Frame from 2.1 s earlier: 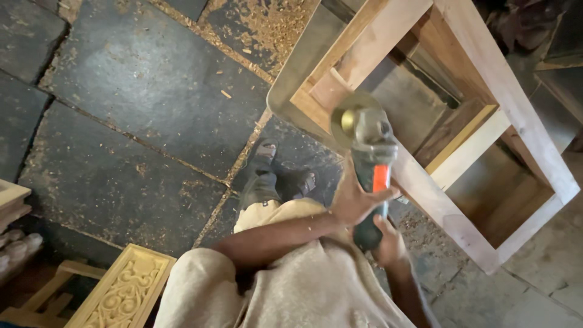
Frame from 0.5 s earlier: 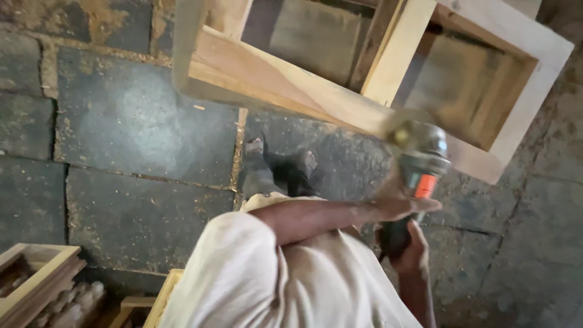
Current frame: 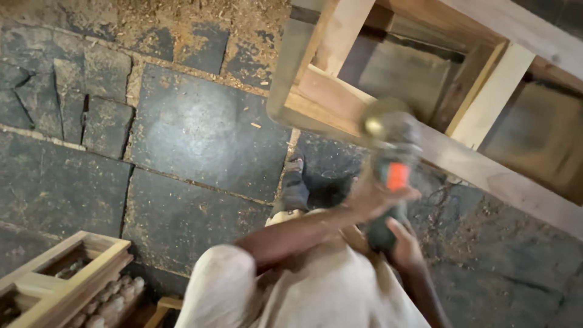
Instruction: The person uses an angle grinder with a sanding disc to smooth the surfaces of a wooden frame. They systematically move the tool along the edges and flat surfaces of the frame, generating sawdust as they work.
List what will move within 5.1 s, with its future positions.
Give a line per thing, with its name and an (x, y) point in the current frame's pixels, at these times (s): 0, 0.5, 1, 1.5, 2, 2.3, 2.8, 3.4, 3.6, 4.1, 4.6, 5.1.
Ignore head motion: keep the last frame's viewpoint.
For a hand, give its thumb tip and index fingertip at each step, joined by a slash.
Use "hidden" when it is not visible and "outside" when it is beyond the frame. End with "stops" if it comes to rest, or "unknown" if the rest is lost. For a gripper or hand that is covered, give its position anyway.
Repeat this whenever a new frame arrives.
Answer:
angle grinder with orange switch: (391, 168) (324, 139) (394, 176) (450, 210) (501, 230) (511, 236) (381, 178) (372, 181) (398, 203) (465, 254) (503, 249) (480, 232)
left hand: (416, 194)/(397, 153) (344, 156)/(327, 123) (411, 202)/(395, 162) (472, 236)/(461, 195) (530, 257)/(520, 214) (536, 266)/(528, 222) (408, 205)/(393, 160) (394, 208)/(379, 170) (420, 231)/(404, 189) (484, 284)/(476, 243) (532, 279)/(518, 238) (503, 264)/(490, 209)
right hand: (391, 219)/(383, 209) (330, 188)/(324, 178) (389, 227)/(376, 211) (437, 254)/(419, 237) (483, 266)/(461, 251) (484, 268)/(463, 252) (372, 224)/(364, 210) (368, 234)/(362, 212) (394, 253)/(380, 233) (447, 295)/(428, 277) (483, 282)/(460, 267) (459, 269)/(435, 254)

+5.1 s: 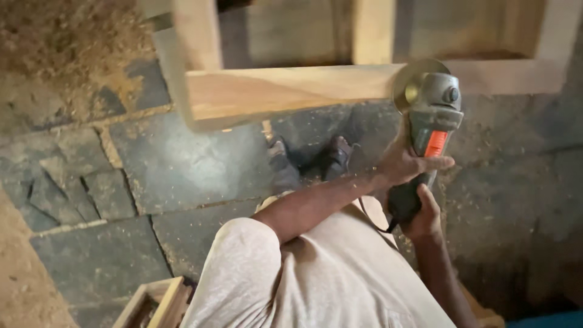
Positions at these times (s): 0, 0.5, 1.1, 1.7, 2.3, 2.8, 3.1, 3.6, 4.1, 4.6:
angle grinder with orange switch: (424, 138) (296, 136) (266, 140) (435, 149) (486, 124) (412, 118) (354, 110) (267, 124) (244, 135) (294, 129)
left hand: (449, 163)/(422, 110) (303, 154)/(279, 113) (287, 153)/(273, 129) (464, 173)/(446, 136) (521, 139)/(499, 109) (439, 134)/(416, 94) (374, 124)/(358, 92) (274, 138)/(243, 102) (236, 147)/(214, 119) (287, 144)/(248, 128)
right hand: (423, 186)/(399, 181) (317, 180)/(302, 186) (292, 182)/(288, 171) (433, 199)/(414, 189) (480, 165)/(450, 163) (412, 162)/(391, 164) (367, 153)/(347, 160) (295, 163)/(284, 171) (289, 174)/(287, 176) (344, 172)/(344, 158)

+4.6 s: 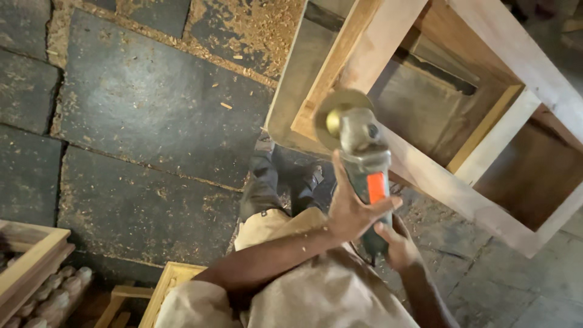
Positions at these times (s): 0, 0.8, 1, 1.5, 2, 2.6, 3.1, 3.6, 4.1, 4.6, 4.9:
angle grinder with orange switch: (366, 171) (372, 171) (371, 163) (365, 156) (364, 166) (372, 194) (397, 216) (420, 232) (431, 232) (376, 178) (324, 122)
left hand: (397, 201)/(336, 151) (409, 199)/(346, 154) (408, 189)/(340, 148) (401, 185)/(338, 142) (397, 192)/(334, 146) (404, 229)/(362, 174) (427, 253)/(394, 195) (448, 267)/(421, 208) (457, 264)/(450, 218) (402, 207)/(390, 160) (345, 144)/(327, 112)
right hand: (379, 224)/(371, 208) (398, 224)/(392, 201) (397, 216)/(390, 196) (388, 212)/(384, 187) (381, 214)/(372, 198) (379, 242)/(372, 225) (394, 264)/(382, 245) (409, 279)/(397, 265) (409, 264)/(390, 252) (360, 220)/(349, 211) (319, 172)/(308, 166)

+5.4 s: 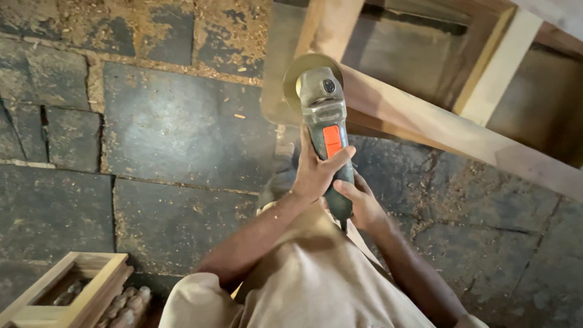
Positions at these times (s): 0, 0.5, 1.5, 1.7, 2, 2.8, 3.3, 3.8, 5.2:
angle grinder with orange switch: (326, 132) (343, 147) (500, 190) (507, 180) (487, 156) (418, 116) (370, 116) (440, 154) (472, 143)
left hand: (350, 151)/(324, 120) (369, 166)/(343, 132) (526, 214)/(513, 182) (524, 202)/(513, 177) (499, 176)/(490, 157) (429, 134)/(419, 111) (383, 134)/(370, 112) (468, 177)/(451, 144) (504, 162)/(480, 127)
right hand: (339, 183)/(331, 169) (352, 197)/(342, 184) (477, 219)/(455, 210) (487, 210)/(467, 199) (467, 187)/(450, 176) (413, 156)/(393, 144) (380, 164)/(365, 150) (433, 201)/(412, 190) (458, 182)/(435, 175)

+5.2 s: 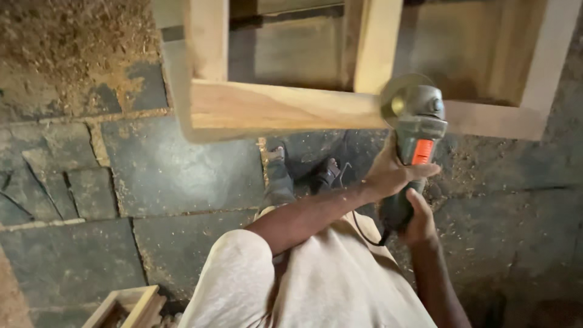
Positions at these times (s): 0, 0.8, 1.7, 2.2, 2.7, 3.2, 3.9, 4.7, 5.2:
angle grinder with orange switch: (413, 149) (254, 156) (383, 152) (484, 150) (446, 142) (349, 130) (358, 151) (520, 167) (501, 153)
left hand: (435, 168)/(412, 131) (263, 173)/(250, 146) (408, 175)/(394, 148) (516, 172)/(502, 142) (473, 164)/(451, 127) (364, 150)/(343, 116) (383, 174)/(368, 148) (420, 147)/(416, 95) (316, 109)/(302, 63)
right hand: (412, 191)/(393, 185) (283, 198)/(284, 185) (387, 198)/(377, 188) (469, 191)/(449, 185) (436, 187)/(414, 182) (357, 180)/(344, 176) (367, 202)/(357, 185) (490, 217)/(474, 191) (477, 206)/(460, 185)

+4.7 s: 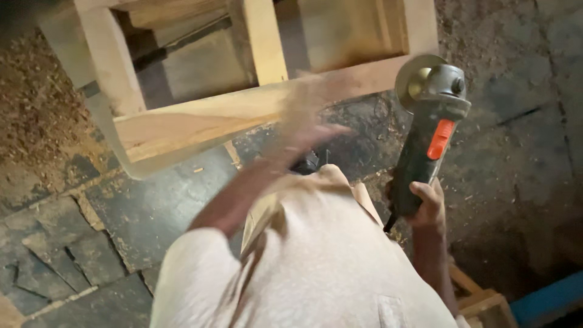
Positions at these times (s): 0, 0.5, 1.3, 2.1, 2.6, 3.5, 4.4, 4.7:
angle grinder with orange switch: (430, 135) (410, 127) (425, 128) (494, 181) (340, 156) (244, 178) (306, 157) (334, 156)
left hand: (345, 138)/(330, 93) (257, 125)/(232, 89) (285, 141)/(277, 106) (370, 109)/(373, 75) (143, 162)/(110, 150) (238, 184)/(231, 173) (305, 161)/(293, 149) (340, 162)/(324, 147)
right hand: (415, 187)/(402, 166) (400, 180)/(388, 164) (411, 195)/(397, 167) (461, 234)/(455, 213) (348, 213)/(339, 196) (290, 192)/(293, 175) (352, 176)/(350, 164) (383, 180)/(379, 164)

